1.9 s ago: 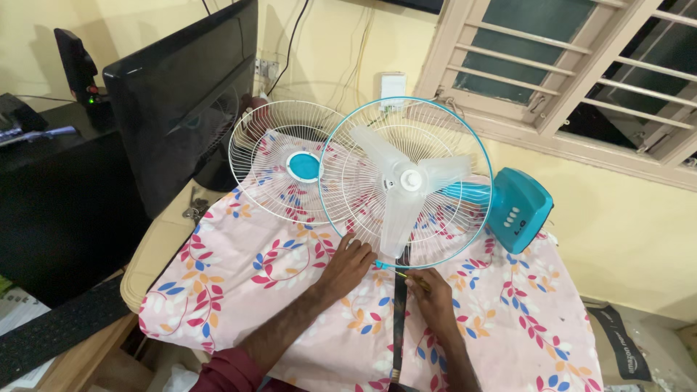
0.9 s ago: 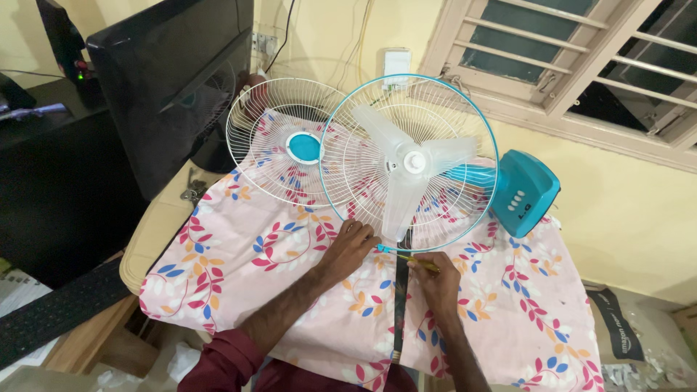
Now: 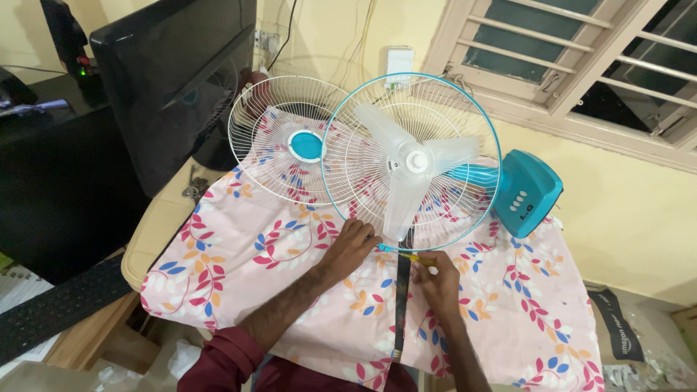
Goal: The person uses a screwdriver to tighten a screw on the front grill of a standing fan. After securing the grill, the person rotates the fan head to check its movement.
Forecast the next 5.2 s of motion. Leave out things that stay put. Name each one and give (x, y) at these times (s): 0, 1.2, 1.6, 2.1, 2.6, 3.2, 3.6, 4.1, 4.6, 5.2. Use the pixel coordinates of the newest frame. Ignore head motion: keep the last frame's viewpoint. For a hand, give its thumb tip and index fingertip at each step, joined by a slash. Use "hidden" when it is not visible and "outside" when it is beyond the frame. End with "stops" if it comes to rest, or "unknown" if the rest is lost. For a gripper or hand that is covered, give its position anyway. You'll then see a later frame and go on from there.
yellow screwdriver: (415, 258) (415, 256) (415, 257) (418, 256) (415, 257) (416, 256) (412, 258) (411, 256) (412, 260) (436, 244)
left hand: (367, 246)/(378, 239) (365, 248)/(377, 240) (368, 250)/(377, 241) (365, 246)/(375, 238) (366, 246)/(376, 238) (367, 246)/(377, 238) (365, 245)/(376, 238) (361, 245)/(375, 238) (363, 252)/(379, 245) (381, 244)/(387, 230)
right hand: (415, 263)/(420, 256) (423, 256)/(428, 254) (427, 256)/(421, 255) (433, 260)/(428, 258) (427, 259)/(423, 257) (427, 259)/(424, 257) (424, 262)/(422, 256) (422, 263)/(422, 257) (420, 263)/(420, 256) (448, 249)/(457, 238)

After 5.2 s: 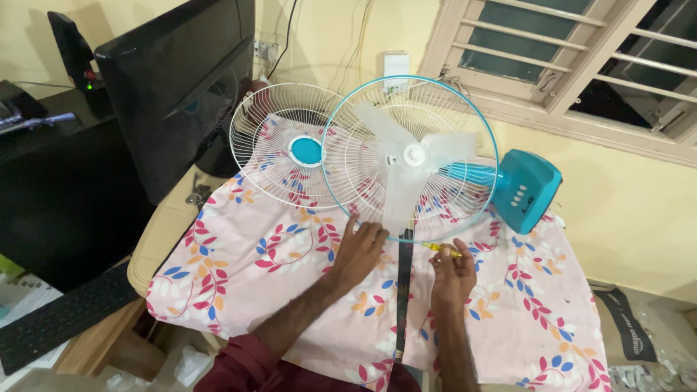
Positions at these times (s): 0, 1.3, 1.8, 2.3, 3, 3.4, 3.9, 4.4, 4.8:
yellow screwdriver: (435, 247) (415, 223) stops
left hand: (380, 248)/(385, 234) (378, 216)/(381, 207) (376, 219)/(378, 210) (373, 221)/(376, 214) (373, 218)/(371, 212) stops
right hand: (446, 252)/(455, 240) (422, 225)/(432, 220) (423, 225)/(426, 225) (428, 228)/(427, 221) (426, 234)/(440, 219) stops

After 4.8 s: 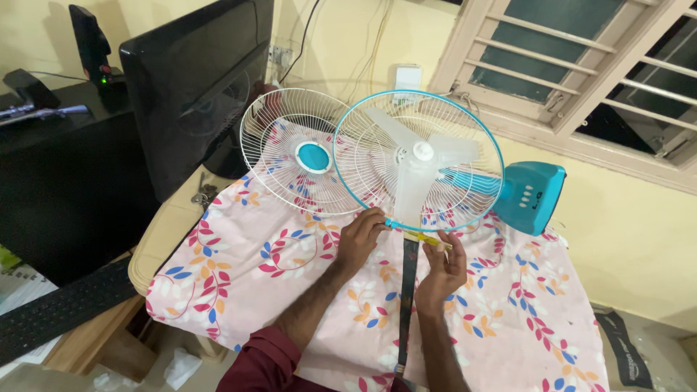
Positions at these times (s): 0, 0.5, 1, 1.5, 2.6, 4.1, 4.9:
right hand: (440, 245)/(449, 234) (435, 247)/(448, 237) (439, 247)/(453, 233) (438, 246)/(449, 236) (440, 244)/(448, 242) (448, 240)/(433, 253) (449, 244)/(438, 239)

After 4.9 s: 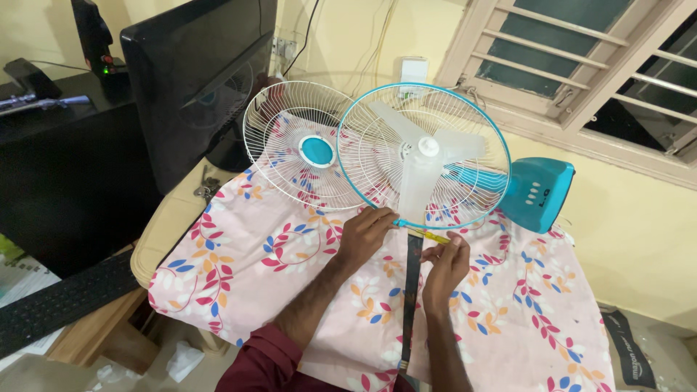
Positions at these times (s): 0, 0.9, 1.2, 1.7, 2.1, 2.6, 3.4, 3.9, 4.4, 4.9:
right hand: (456, 240)/(445, 235) (457, 241)/(442, 250) (452, 240)/(445, 243) (456, 242)/(441, 243) (463, 242)/(438, 244) (459, 238)/(447, 240) (450, 236)/(442, 245) (460, 241)/(443, 242) (462, 243)/(440, 239) (459, 239)/(451, 239)

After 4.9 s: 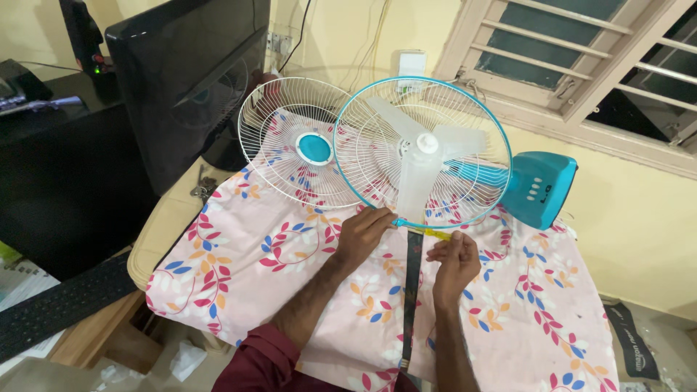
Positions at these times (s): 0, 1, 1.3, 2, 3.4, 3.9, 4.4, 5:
left hand: (391, 228)/(393, 215) (389, 232)/(397, 215) (384, 230)/(398, 217) (375, 217)/(386, 206) (374, 226)/(393, 210) (392, 229)/(395, 214) stops
right hand: (458, 236)/(451, 236) (460, 234)/(439, 252) (469, 236)/(447, 251) (464, 237)/(447, 253) (456, 237)/(451, 236) (452, 237)/(445, 237) stops

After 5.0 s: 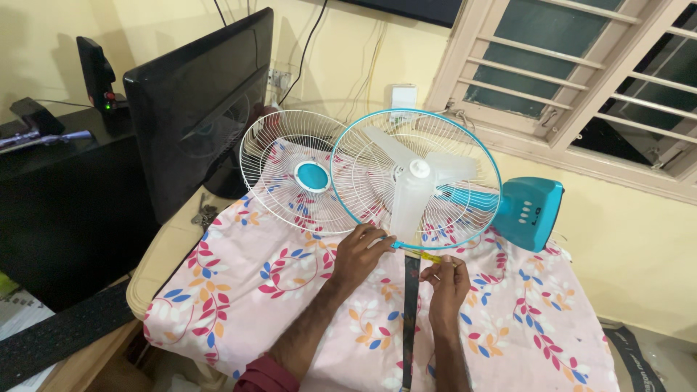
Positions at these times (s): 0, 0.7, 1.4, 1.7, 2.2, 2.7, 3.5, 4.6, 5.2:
right hand: (447, 259)/(440, 261) (444, 259)/(440, 250) (443, 258)/(439, 252) (436, 264)/(438, 254) (442, 266)/(439, 256) (440, 266)/(439, 255) (444, 260)/(442, 252) (445, 270)/(453, 251) (453, 263)/(446, 250)

